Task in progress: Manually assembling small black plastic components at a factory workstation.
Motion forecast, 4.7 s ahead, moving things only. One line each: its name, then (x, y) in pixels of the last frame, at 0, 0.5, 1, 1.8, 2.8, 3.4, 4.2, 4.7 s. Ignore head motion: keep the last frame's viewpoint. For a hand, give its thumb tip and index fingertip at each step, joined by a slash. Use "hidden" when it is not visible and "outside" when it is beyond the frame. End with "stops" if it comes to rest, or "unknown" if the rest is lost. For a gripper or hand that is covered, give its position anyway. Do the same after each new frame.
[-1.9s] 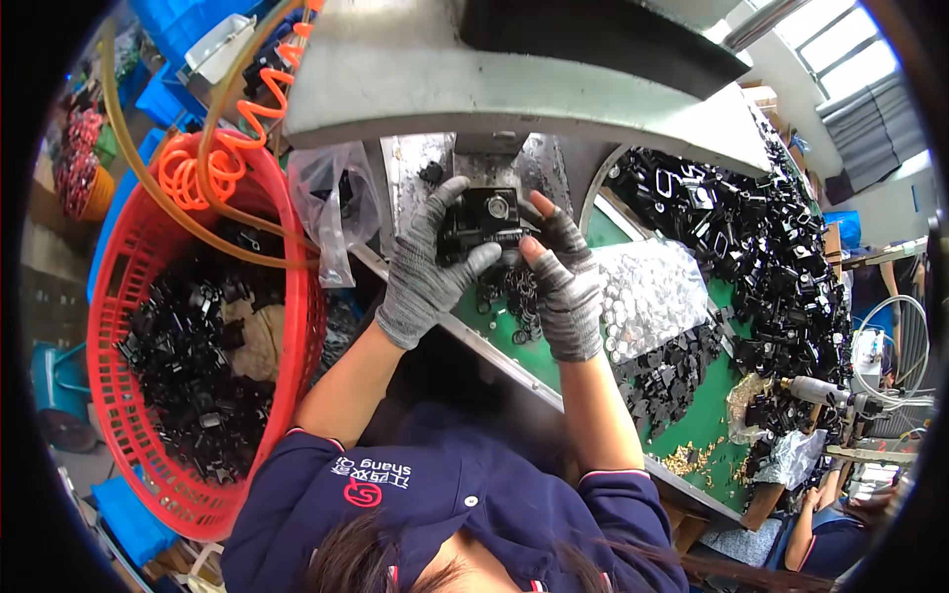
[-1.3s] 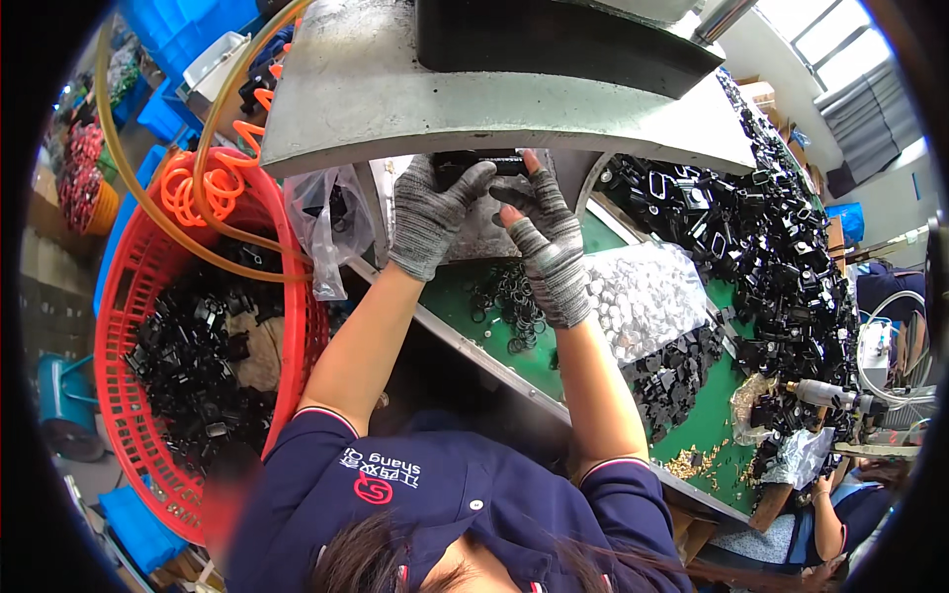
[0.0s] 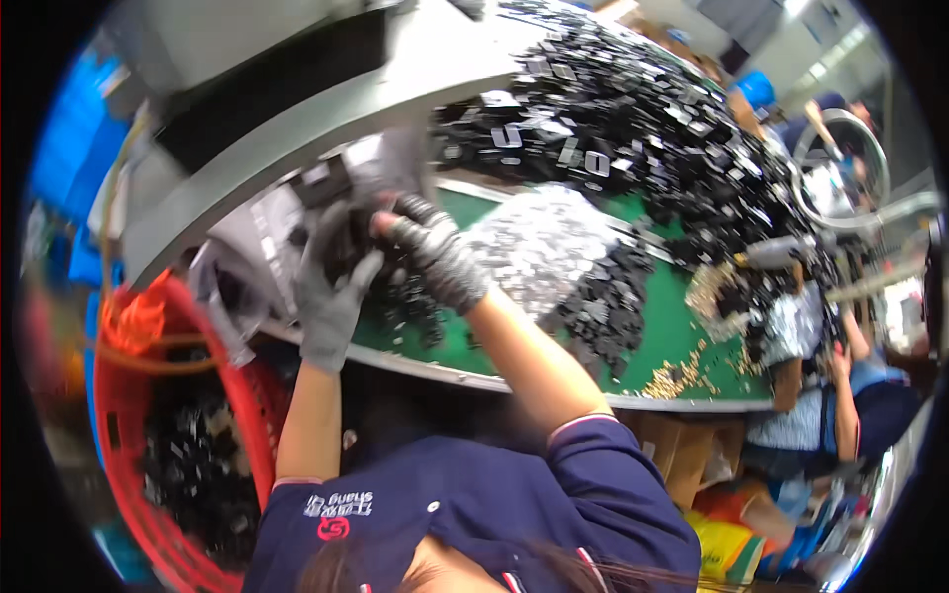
black plastic housing: (356, 233) (591, 110) hidden hidden hidden hidden hidden hidden
black plastic housing: hidden hidden hidden hidden (233, 433) (430, 332) (391, 375) (398, 379)
left hand: (375, 257)/(343, 208) (255, 399)/(231, 362) (233, 424)/(218, 403) (258, 391)/(224, 369) (231, 429)/(223, 416) (412, 355)/(413, 288) (368, 336)/(397, 323) (386, 352)/(378, 298)
right hand: (381, 219)/(376, 204) (608, 116)/(598, 105) (432, 331)/(434, 306) (467, 299)/(463, 294) (468, 283)/(466, 282) (452, 278)/(446, 278) (409, 359)/(406, 347) (412, 375)/(419, 338)

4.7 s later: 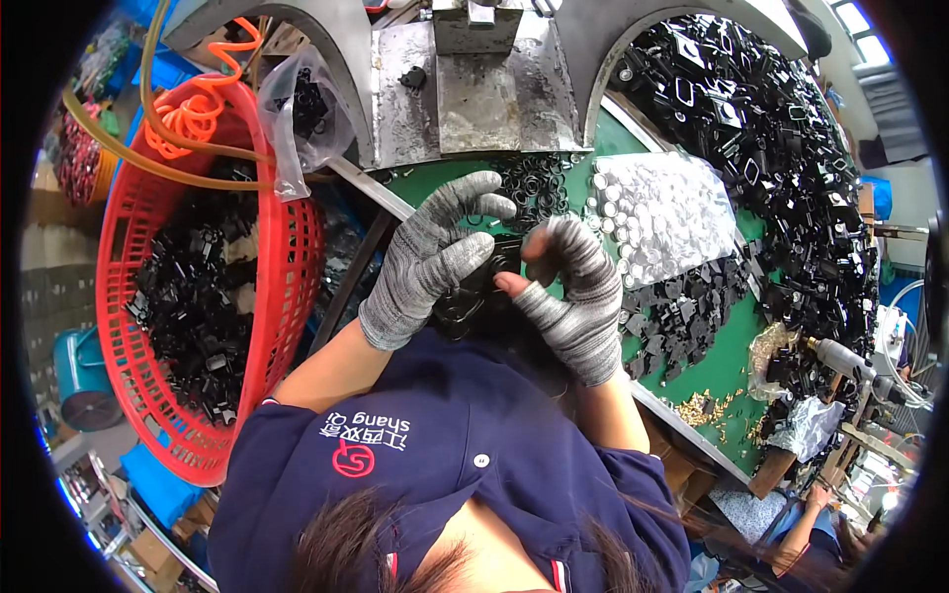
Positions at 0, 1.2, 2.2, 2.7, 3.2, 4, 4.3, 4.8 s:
black plastic housing: (477, 285) (478, 239) (477, 230) (434, 127) (448, 39) (467, 38) stops
small clear round lens: hidden hidden (506, 215) hidden hidden (476, 19) (487, 19) (488, 20)
left hand: (482, 248)/(491, 182) (482, 272)/(464, 209) (490, 253)/(478, 173) (412, 135)/(402, 96) (408, 64)/(404, 31) (477, 48)/(452, 21) (488, 47)/(462, 19) (489, 50)/(461, 37)
right hand: (495, 287)/(523, 249) (584, 232)/(589, 205) (503, 217)/(503, 177) (461, 190)/(492, 136) (471, 211)/(475, 194) (512, 225)/(508, 213) stops

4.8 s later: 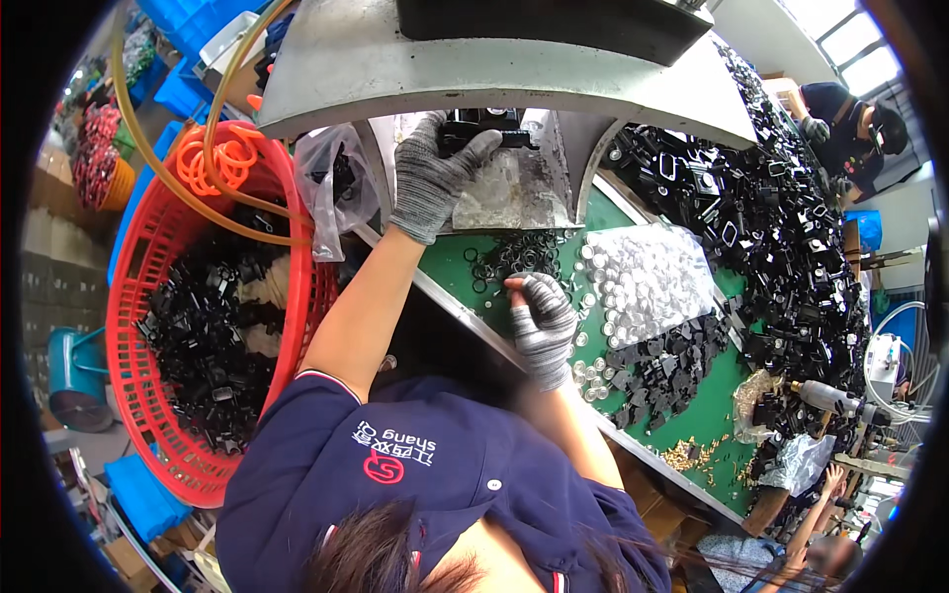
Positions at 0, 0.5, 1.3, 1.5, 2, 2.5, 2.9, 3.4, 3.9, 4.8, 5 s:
black plastic housing: (483, 129) (484, 126) (489, 124) (488, 123) (488, 123) (486, 128) (485, 126) (483, 136) (531, 277) (700, 167) hidden
small clear round lens: (498, 108) (499, 109) (502, 107) (501, 106) (500, 106) (500, 111) (497, 109) (500, 124) (555, 274) hidden hidden
left hand: (498, 138)/(474, 122) (500, 136)/(477, 113) (504, 133)/(479, 114) (504, 133)/(479, 117) (504, 133)/(478, 115) (501, 134)/(475, 118) (505, 134)/(478, 118) (500, 152)/(471, 113) (534, 306)/(526, 237) (299, 313)/(293, 271) (257, 288)/(251, 260)
right hand: (515, 292)/(509, 283) (515, 290)/(509, 281) (514, 291)/(511, 283) (516, 292)/(510, 283) (514, 292)/(511, 284) (517, 293)/(511, 283) (514, 293)/(511, 285) (531, 290)/(528, 278) (571, 257)/(551, 243) (719, 180)/(715, 165) (579, 233)/(566, 223)

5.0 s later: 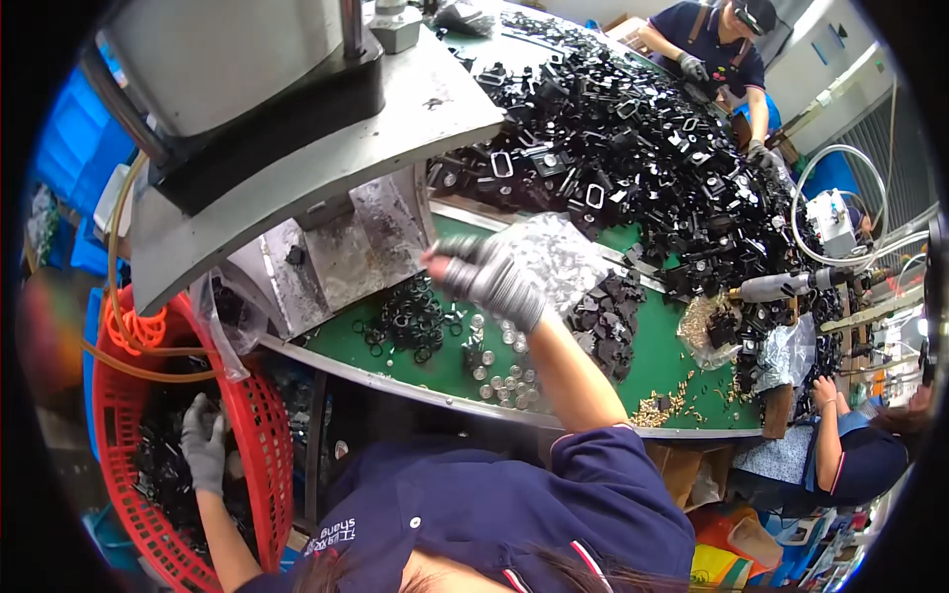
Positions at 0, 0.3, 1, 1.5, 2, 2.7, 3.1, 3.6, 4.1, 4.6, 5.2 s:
black plastic housing: hidden hidden hidden (376, 384) (384, 392) (370, 368) (370, 371) (384, 402) (386, 372) (385, 357) (392, 349)
left hand: (216, 420)/(200, 397) (263, 445)/(256, 425) (228, 460)/(220, 452) (363, 407)/(354, 360) (357, 408)/(372, 344) (397, 396)/(351, 341) (397, 398)/(349, 339) (394, 423)/(376, 366) (401, 394)/(376, 348) (409, 381)/(369, 321) (410, 378)/(364, 316)
right hand: (434, 270)/(424, 264) (424, 334)/(431, 324) (448, 313)/(441, 308) (397, 332)/(390, 330) (401, 370)/(400, 361) (393, 358)/(392, 333) (392, 366)/(391, 349) (438, 364)/(434, 346) (487, 319)/(485, 301) (412, 339)/(407, 330) (412, 322)/(398, 312)

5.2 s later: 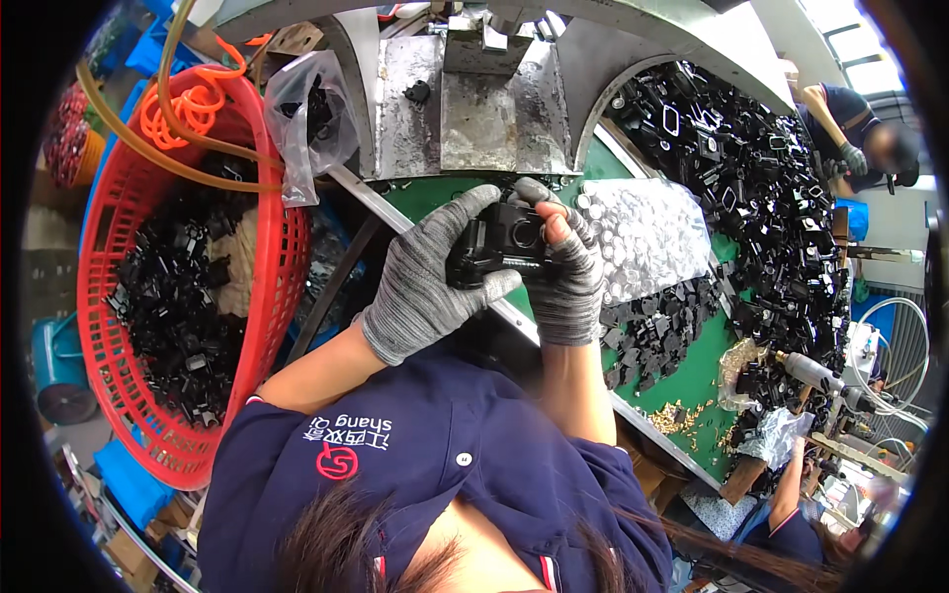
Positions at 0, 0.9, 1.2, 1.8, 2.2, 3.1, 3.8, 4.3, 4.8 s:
black plastic housing: (504, 242) (444, 222) (433, 225) (465, 106) (470, 73) (476, 71) (643, 179) hidden hidden
small clear round lens: (525, 233) hidden hidden (483, 94) hidden hidden hidden hidden hidden
left hand: (505, 282)/(489, 191) (441, 238)/(432, 172) (432, 237)/(429, 178) (476, 135)/(448, 74) (486, 77)/(465, 56) (488, 76)/(471, 56) (488, 288)/(506, 218) (237, 251)/(228, 219) (245, 240)/(232, 218)
right hand: (546, 224)/(531, 205) (477, 212)/(491, 146) (467, 213)/(451, 176) (537, 231)/(538, 213) (529, 235)/(527, 222) (529, 235)/(526, 223) (671, 182)/(652, 168) (562, 197)/(561, 178) (540, 224)/(538, 207)

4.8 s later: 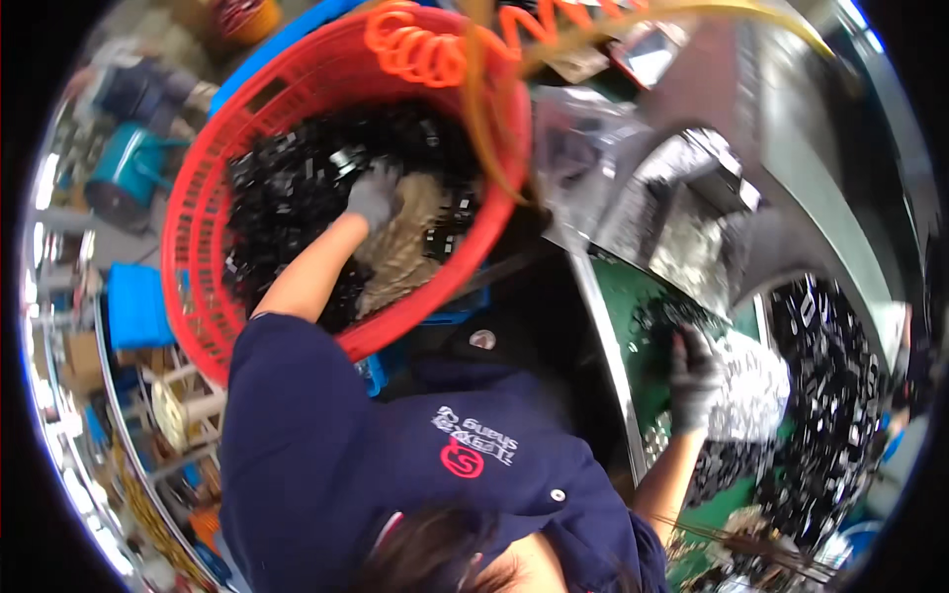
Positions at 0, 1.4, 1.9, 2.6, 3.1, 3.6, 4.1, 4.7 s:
black plastic housing: hidden (426, 211) (643, 352) (628, 353) (605, 376) (620, 340) (632, 343) (708, 231)
small clear round lens: hidden hidden hidden hidden hidden (720, 329) (662, 332) (724, 226)
left hand: (396, 194)/(394, 166) (382, 225)/(416, 171) (621, 326)/(661, 304) (605, 345)/(642, 323) (576, 404)/(623, 339) (606, 370)/(629, 311) (624, 377)/(650, 307) (704, 260)/(703, 188)
right hand: (675, 341)/(682, 326) (689, 347)/(692, 337) (668, 377)/(682, 373) (639, 365)/(654, 330) (638, 380)/(637, 351) (716, 337)/(719, 329) (651, 359)/(663, 338) (687, 348)/(696, 336)

